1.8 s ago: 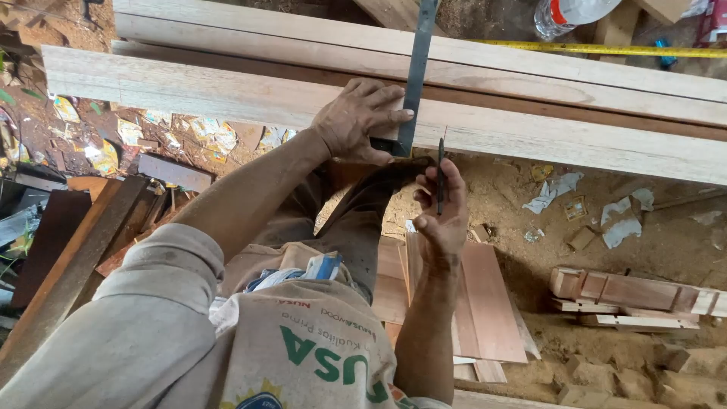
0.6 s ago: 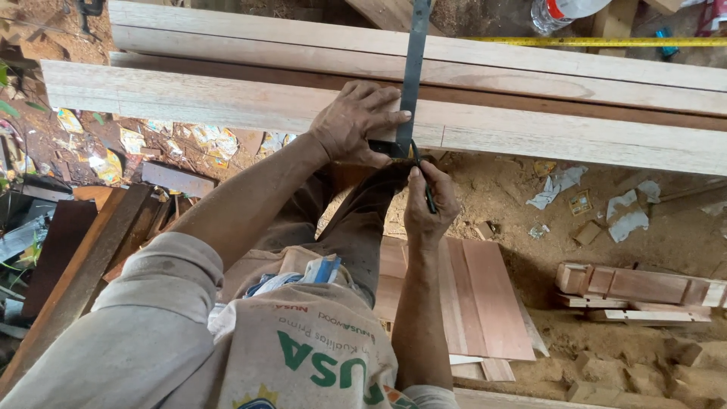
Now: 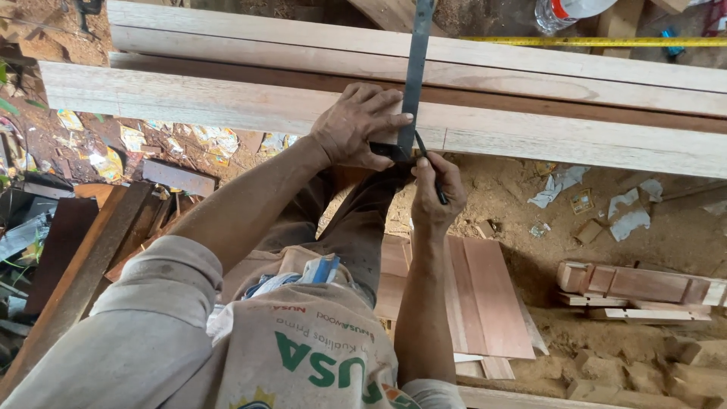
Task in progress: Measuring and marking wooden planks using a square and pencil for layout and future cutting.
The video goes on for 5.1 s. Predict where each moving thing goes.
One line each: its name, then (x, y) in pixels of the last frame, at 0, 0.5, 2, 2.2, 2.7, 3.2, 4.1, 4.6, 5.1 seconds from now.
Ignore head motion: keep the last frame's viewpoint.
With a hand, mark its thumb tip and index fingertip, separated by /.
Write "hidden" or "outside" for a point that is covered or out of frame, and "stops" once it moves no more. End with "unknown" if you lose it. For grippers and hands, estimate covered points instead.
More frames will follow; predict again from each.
black metal try square: (413, 81) (414, 81) (414, 82) (415, 82) (416, 84) (439, 88) stops
dark pencil: (429, 166) (428, 157) (430, 138) (431, 153) (440, 181) (429, 196) (437, 191) stops
left hand: (388, 164)/(414, 118) (388, 164)/(414, 118) (390, 160)/(416, 114) (390, 162)/(417, 116) (390, 163)/(415, 117) (414, 164)/(442, 120) (419, 165)/(445, 121) stops
right hand: (424, 158)/(428, 152) (425, 151)/(429, 143) (423, 131)/(425, 127) (425, 146)/(425, 143) (455, 169)/(441, 179) (427, 164)/(427, 158) (433, 160)/(436, 153) stops

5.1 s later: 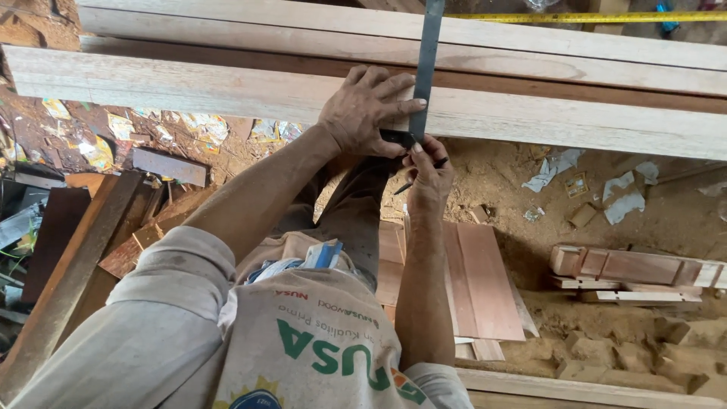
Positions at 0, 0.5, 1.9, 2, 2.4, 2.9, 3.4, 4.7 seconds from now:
dark pencil: (420, 176) (451, 168) (447, 154) (449, 145) (447, 145) (452, 126) (454, 123) (422, 176)
right hand: (412, 146)/(418, 137) (455, 151)/(440, 145) (449, 147)/(448, 141) (450, 139)/(449, 132) (449, 139)/(447, 132) (452, 120)/(452, 117) (453, 113)/(453, 110) (415, 148)/(419, 141)

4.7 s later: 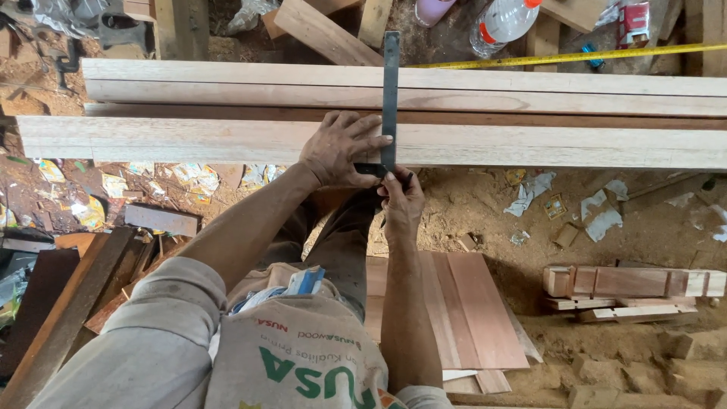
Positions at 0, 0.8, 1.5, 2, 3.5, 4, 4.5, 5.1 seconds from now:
black metal try square: (390, 110) (389, 109) (387, 109) (388, 109) hidden (597, 254) (645, 284) (652, 129)
dark pencil: (396, 200) (395, 196) (415, 151) (416, 148) hidden hidden (576, 322) (624, 207)
right hand: (387, 174)/(390, 169) (388, 173)/(390, 169) (415, 141)/(411, 138) (416, 137)/(410, 138) (474, 156)/(468, 152) (564, 281)/(556, 276) (599, 308)/(599, 306) (623, 188)/(613, 182)

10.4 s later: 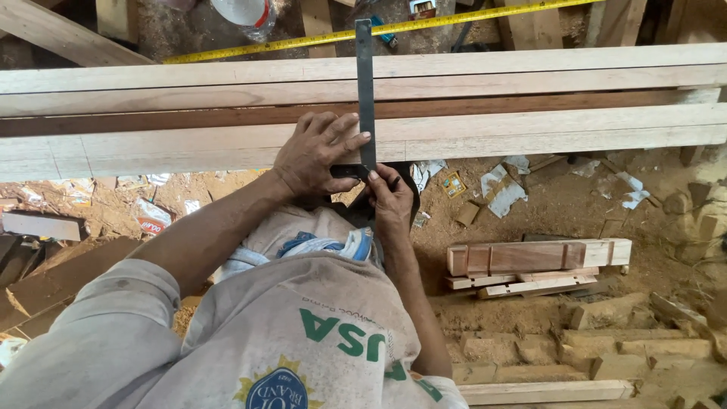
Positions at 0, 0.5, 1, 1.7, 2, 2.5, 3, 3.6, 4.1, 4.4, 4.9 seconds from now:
dark pencil: (391, 185) (391, 186) (406, 186) (404, 193) (404, 192) (403, 190) (400, 181) (391, 173) (387, 164) stops
right hand: (371, 175)/(371, 167) (372, 175)/(372, 169) (400, 174)/(389, 172) (400, 183)/(400, 175) (400, 181)/(399, 173) (399, 179)/(398, 172) (398, 171)/(396, 165) (388, 164)/(388, 156) (384, 156)/(383, 148) stops

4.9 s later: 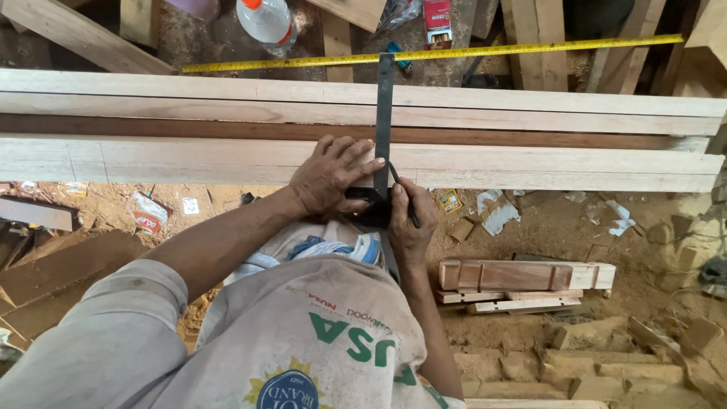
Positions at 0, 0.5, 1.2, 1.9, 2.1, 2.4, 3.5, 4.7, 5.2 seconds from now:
black metal try square: (383, 132) (382, 131) (390, 134) (414, 134) stops
dark pencil: (403, 194) (407, 198) (417, 217) (428, 213) (430, 213) (429, 213) (432, 207) (429, 213) (444, 220)
left hand: (365, 204)/(385, 160) (366, 202)/(386, 160) (374, 204)/(394, 163) (393, 203)/(416, 162) stops
right hand: (401, 184)/(399, 178) (403, 187)/(401, 182) (416, 201)/(404, 207) (409, 197)/(413, 191) (410, 197)/(412, 191) (410, 197)/(412, 191) (407, 197)/(410, 191) (410, 198)/(411, 191) (445, 199)/(431, 196)

